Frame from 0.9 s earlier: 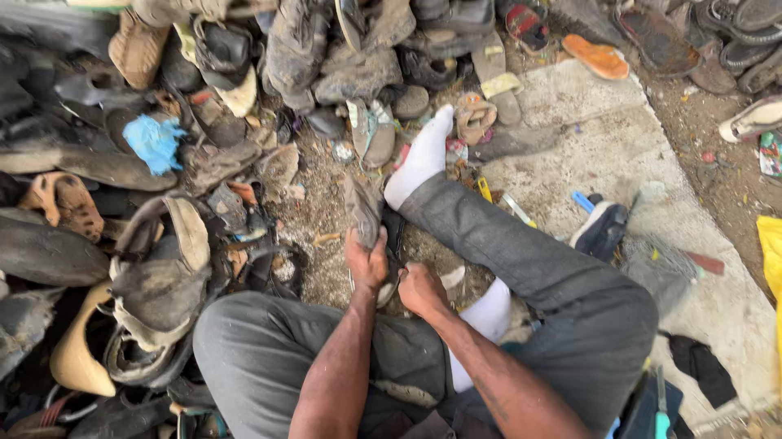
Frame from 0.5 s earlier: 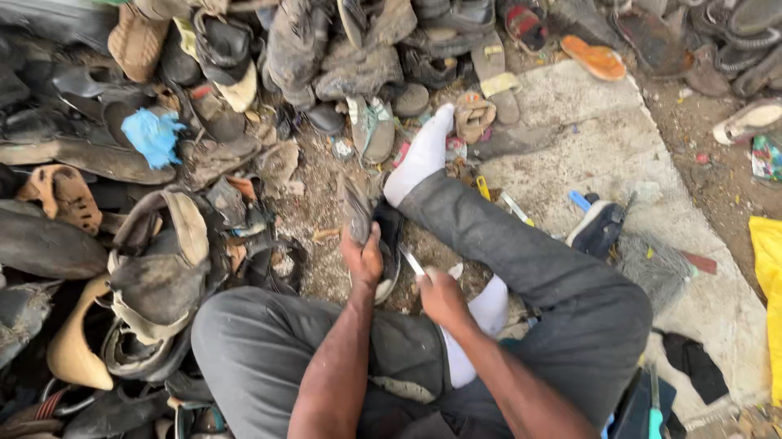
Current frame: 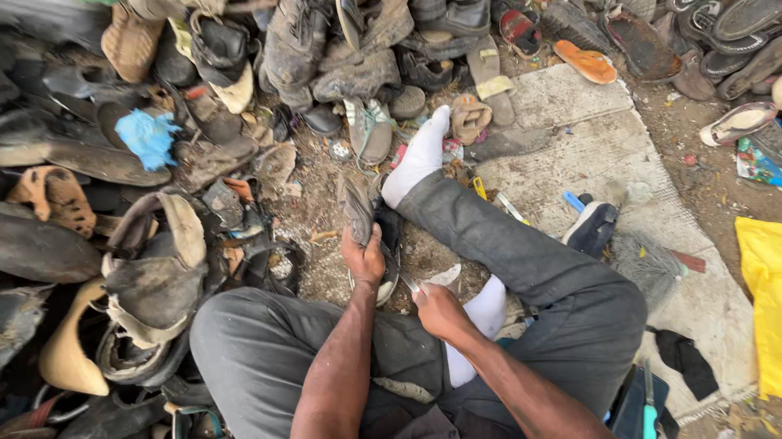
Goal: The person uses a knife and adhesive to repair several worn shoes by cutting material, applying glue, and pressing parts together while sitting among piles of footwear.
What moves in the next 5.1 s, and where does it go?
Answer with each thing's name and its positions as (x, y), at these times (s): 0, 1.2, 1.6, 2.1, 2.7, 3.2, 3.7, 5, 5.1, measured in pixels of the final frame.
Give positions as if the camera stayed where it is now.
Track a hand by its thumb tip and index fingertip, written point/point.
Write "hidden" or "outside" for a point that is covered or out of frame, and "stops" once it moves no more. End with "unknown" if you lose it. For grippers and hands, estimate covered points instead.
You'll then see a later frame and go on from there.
worn dark sneaker with white toe cap: (379, 241) (385, 251) (385, 248) (386, 246) (391, 248) (392, 245) (396, 243) (390, 221) (388, 222)
knife with red handle: (413, 285) (434, 275) (427, 275) (428, 279) (411, 272) (417, 278) (420, 277) (473, 300) (473, 299)
left hand: (375, 226)/(368, 228) (396, 234)/(401, 229) (367, 247)/(369, 240) (394, 282)/(393, 268) (395, 273)/(392, 267) (410, 279)/(398, 272) (412, 283)/(401, 274) (395, 241)/(397, 220) (391, 242)/(388, 219)
right hand: (415, 291)/(420, 299) (436, 287)/(433, 294) (430, 288)/(427, 294) (431, 284)/(427, 289) (420, 283)/(421, 284) (426, 285)/(434, 292) (426, 283)/(431, 286) (482, 323)/(471, 327) (479, 318)/(470, 323)

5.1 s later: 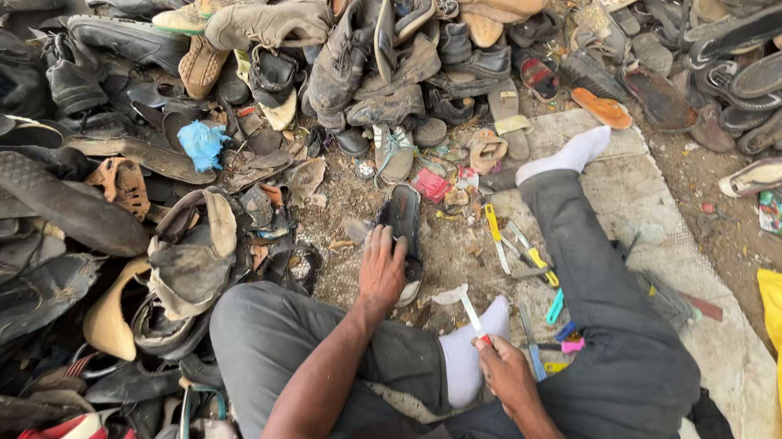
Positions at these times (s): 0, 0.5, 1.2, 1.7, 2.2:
worn dark sneaker with white toe cap: (402, 241) (398, 241) (404, 242) (373, 246) (375, 242)
knife with red handle: (477, 324) (456, 287) (453, 289) (455, 290) (473, 302)
left hand: (402, 260)/(402, 238) (401, 264)/(389, 250) (403, 259)/(397, 251) (404, 247)/(409, 216) (414, 251)/(403, 244)
right hand: (480, 344)/(471, 349) (458, 306)/(451, 309) (454, 305)/(449, 308) (455, 306)/(451, 309) (476, 320)/(467, 320)

